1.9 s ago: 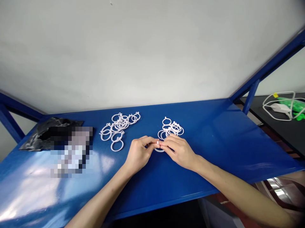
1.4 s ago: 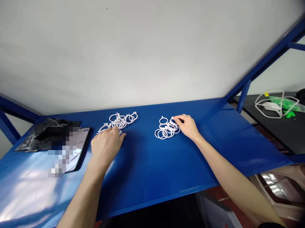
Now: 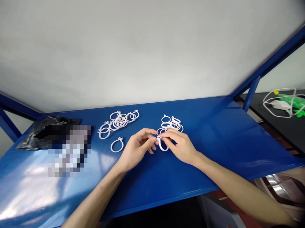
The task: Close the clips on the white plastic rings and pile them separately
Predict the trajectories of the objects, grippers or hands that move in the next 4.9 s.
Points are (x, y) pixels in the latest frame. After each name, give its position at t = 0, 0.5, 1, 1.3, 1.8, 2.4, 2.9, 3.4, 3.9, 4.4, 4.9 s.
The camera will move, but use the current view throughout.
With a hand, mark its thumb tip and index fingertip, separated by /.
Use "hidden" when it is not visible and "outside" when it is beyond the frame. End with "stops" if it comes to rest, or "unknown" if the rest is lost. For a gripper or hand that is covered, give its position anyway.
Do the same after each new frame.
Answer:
white plastic clip ring: (163, 143) (161, 139) (164, 142) (162, 147) (161, 146) (170, 130) (157, 124) stops
white plastic clip ring: (117, 146) (117, 146) (117, 146) (117, 146) (117, 146) hidden hidden (154, 146) (161, 139) (160, 142) (159, 144)
left hand: (157, 137)/(158, 135) (157, 136)/(156, 137) (160, 141)/(161, 136) (158, 140)/(158, 141) (159, 139)/(159, 141) (128, 133)/(124, 130) (133, 139)/(134, 133) (155, 140)/(152, 138) (155, 136)/(156, 136) (157, 138)/(158, 139) (155, 143)/(159, 146)
right hand: (164, 138)/(159, 138) (160, 144)/(159, 137) (166, 138)/(162, 137) (162, 141)/(159, 142) (161, 142)/(160, 145) (172, 124)/(171, 125) (170, 128)/(166, 127) (154, 152)/(157, 144) (160, 141)/(159, 142) (162, 140)/(163, 141) (161, 145)/(161, 147)

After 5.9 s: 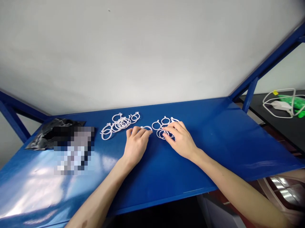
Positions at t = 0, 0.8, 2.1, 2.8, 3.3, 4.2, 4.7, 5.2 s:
white plastic clip ring: (146, 130) (161, 140) (159, 143) (175, 127) hidden hidden hidden hidden
white plastic clip ring: (135, 117) (135, 117) (135, 117) (135, 117) (142, 128) (157, 134) (161, 137) (158, 141)
left hand: (148, 134)/(152, 133) (156, 138)/(155, 135) (155, 139)/(159, 141) (137, 120)/(136, 121) (140, 125)/(140, 126) (157, 141)/(158, 142) (157, 142)/(157, 139) (157, 140)/(158, 139)
right hand: (164, 133)/(162, 130) (165, 137)/(160, 136) (161, 142)/(153, 139) (171, 124)/(170, 122) (163, 137)/(160, 135) (163, 138)/(159, 136) (164, 135)/(163, 135) (162, 139)/(162, 140)

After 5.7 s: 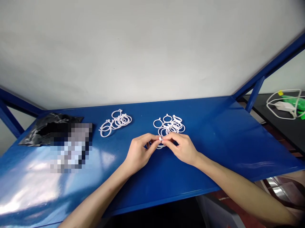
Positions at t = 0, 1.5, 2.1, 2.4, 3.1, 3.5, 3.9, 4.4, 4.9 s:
white plastic clip ring: (161, 142) (159, 144) (161, 145) (160, 146) (179, 127) hidden hidden hidden hidden
white plastic clip ring: hidden hidden hidden hidden hidden (148, 127) (160, 139) (161, 141) (162, 146)
left hand: (160, 140)/(162, 140) (160, 140)/(157, 135) (157, 139)/(157, 142) (157, 139)/(158, 143) (128, 123)/(128, 122) (151, 135)/(152, 135) (161, 146)/(159, 141) (159, 138)/(159, 138) (161, 142)/(157, 146)
right hand: (162, 140)/(162, 142) (161, 142)/(160, 139) (163, 142)/(157, 141) (161, 143)/(156, 144) (173, 121)/(171, 118) (170, 130)/(167, 127) (164, 137)/(161, 137) (163, 140)/(158, 139) (162, 143)/(159, 143)

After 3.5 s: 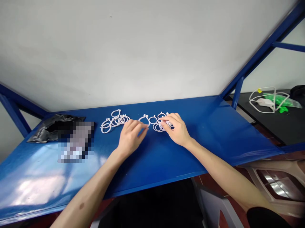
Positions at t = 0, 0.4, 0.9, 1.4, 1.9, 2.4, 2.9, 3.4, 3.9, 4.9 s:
white plastic clip ring: (143, 122) (154, 130) (155, 133) (156, 138) (163, 116) hidden hidden hidden hidden hidden
white plastic clip ring: hidden hidden hidden hidden hidden (128, 118) (154, 129) (154, 132) (157, 130) hidden
left hand: (147, 128)/(147, 128) (155, 136)/(153, 132) (153, 130)/(153, 131) (155, 134)/(152, 138) (130, 122)/(127, 119) (129, 121)/(130, 121) (156, 136)/(156, 135) (151, 129)/(151, 129) (150, 127)/(148, 127) (153, 133)/(153, 133)
right hand: (162, 122)/(159, 121) (157, 128)/(155, 129) (156, 131)/(153, 131) (156, 135)/(154, 136) (166, 111)/(163, 113) (167, 115)/(164, 115) (157, 126)/(154, 126) (157, 129)/(152, 129) (158, 126)/(155, 128) (156, 128)/(154, 126)

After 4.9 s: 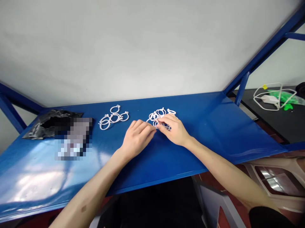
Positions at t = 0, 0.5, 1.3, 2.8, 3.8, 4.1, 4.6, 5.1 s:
white plastic clip ring: (152, 124) (156, 128) (157, 131) hidden hidden hidden hidden hidden
white plastic clip ring: (124, 117) (124, 117) (124, 117) (124, 117) (124, 117) (124, 117) (138, 121) (152, 126)
left hand: (154, 130)/(154, 130) (152, 126)/(152, 125) (153, 126)/(153, 129) (153, 125)/(152, 126) (153, 128)/(153, 131) (152, 127)/(153, 126) (127, 120)/(128, 117) (153, 127)/(154, 124)
right hand: (157, 125)/(155, 123) (158, 126)/(154, 122) (156, 128)/(155, 129) (158, 125)/(154, 121) (157, 130)/(155, 132) (157, 126)/(155, 128) (165, 117)/(163, 114) (158, 127)/(154, 124)

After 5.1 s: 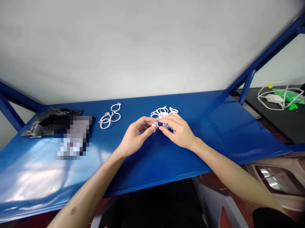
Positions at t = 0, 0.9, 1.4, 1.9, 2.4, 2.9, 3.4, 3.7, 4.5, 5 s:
white plastic clip ring: (156, 125) (157, 126) (159, 130) (162, 125) (175, 114) hidden hidden hidden hidden hidden
white plastic clip ring: (115, 108) (115, 108) (115, 108) (115, 108) (130, 112) (148, 117) (158, 125) (162, 129) (159, 128) (157, 133)
left hand: (156, 126)/(157, 123) (154, 123)/(153, 123) (156, 126)/(153, 127) (153, 121)/(152, 120) (123, 106)/(122, 105) (147, 118)/(149, 115) (153, 122)/(155, 118) (157, 125)/(158, 123) (156, 126)/(154, 128) (158, 130)/(154, 134)
right hand: (161, 126)/(157, 123) (162, 125)/(155, 122) (162, 127)/(154, 126) (164, 121)/(157, 121) (171, 112)/(168, 112) (161, 123)/(160, 114) (160, 125)/(158, 119) (161, 124)/(158, 124) (160, 127)/(158, 127) (160, 132)/(158, 135)

